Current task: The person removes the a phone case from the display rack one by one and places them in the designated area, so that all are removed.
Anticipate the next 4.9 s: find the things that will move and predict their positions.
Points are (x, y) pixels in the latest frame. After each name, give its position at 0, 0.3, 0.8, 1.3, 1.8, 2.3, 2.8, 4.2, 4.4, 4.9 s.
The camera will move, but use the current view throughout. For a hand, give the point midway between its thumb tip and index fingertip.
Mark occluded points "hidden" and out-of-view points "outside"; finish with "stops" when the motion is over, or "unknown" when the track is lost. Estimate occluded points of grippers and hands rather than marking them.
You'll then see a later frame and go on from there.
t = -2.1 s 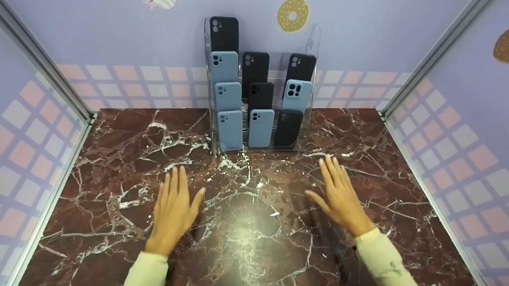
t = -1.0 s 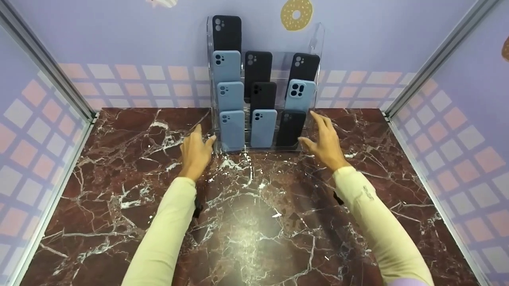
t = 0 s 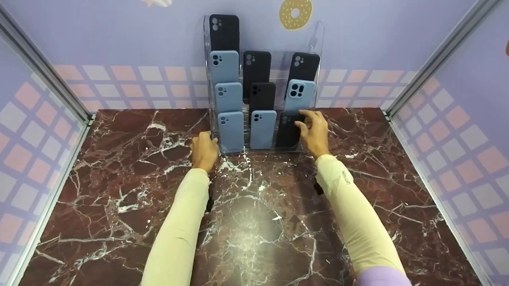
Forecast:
black phone case: (289, 130) (289, 132) (294, 123) (289, 129) (260, 171) (244, 188) (239, 191) stops
right hand: (295, 114) (296, 115) (303, 107) (296, 113) (266, 149) (247, 161) (242, 164) (255, 147) (265, 132) (272, 110)

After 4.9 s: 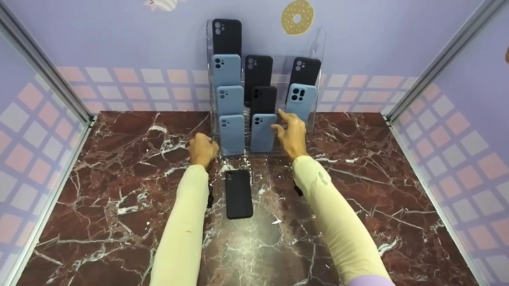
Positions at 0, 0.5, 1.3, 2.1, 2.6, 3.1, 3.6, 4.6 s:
light blue phone case: (263, 133) (262, 134) (263, 122) (275, 145) (274, 177) (268, 190) (265, 191) (264, 192)
right hand: (273, 114) (270, 114) (274, 105) (285, 124) (281, 152) (274, 163) (270, 165) (268, 164)

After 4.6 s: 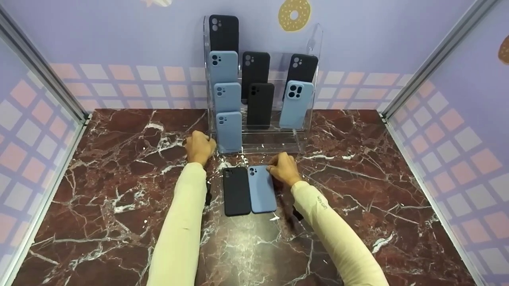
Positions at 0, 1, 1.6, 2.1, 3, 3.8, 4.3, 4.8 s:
light blue phone case: (229, 132) (229, 132) (229, 132) (228, 135) (230, 128) (265, 137) (288, 154) (294, 175)
right hand: (266, 162) (244, 126) (233, 115) (234, 116) (239, 110) (277, 117) (298, 132) (299, 149)

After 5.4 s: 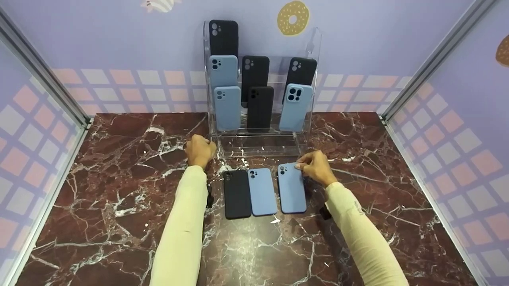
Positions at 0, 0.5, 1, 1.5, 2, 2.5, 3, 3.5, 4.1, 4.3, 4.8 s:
light blue phone case with large camera cutout: (296, 107) (296, 107) (296, 107) (296, 107) (296, 107) (296, 107) (295, 110) (295, 109) (302, 104) (307, 113) (322, 153)
right hand: (294, 162) (289, 164) (289, 165) (296, 150) (300, 116) (301, 91) (306, 89) (309, 89) (320, 86) (326, 95) (333, 129)

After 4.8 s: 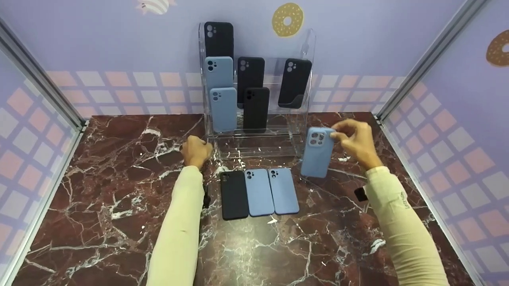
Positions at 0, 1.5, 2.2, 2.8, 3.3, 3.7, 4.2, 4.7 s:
light blue phone case with large camera cutout: (317, 153) (309, 187) stops
right hand: (328, 129) (311, 161) (309, 163) (305, 155) (289, 140) (274, 121) (264, 98) (261, 94)

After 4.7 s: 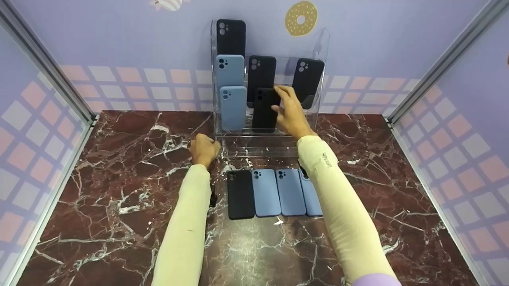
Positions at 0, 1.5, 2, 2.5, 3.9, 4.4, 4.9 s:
black phone case: (266, 108) (289, 139) (330, 162) (345, 183) (340, 191) (337, 199) (337, 199)
right hand: (272, 93) (303, 117) (338, 138) (348, 155) (339, 164) (320, 153) (280, 144)

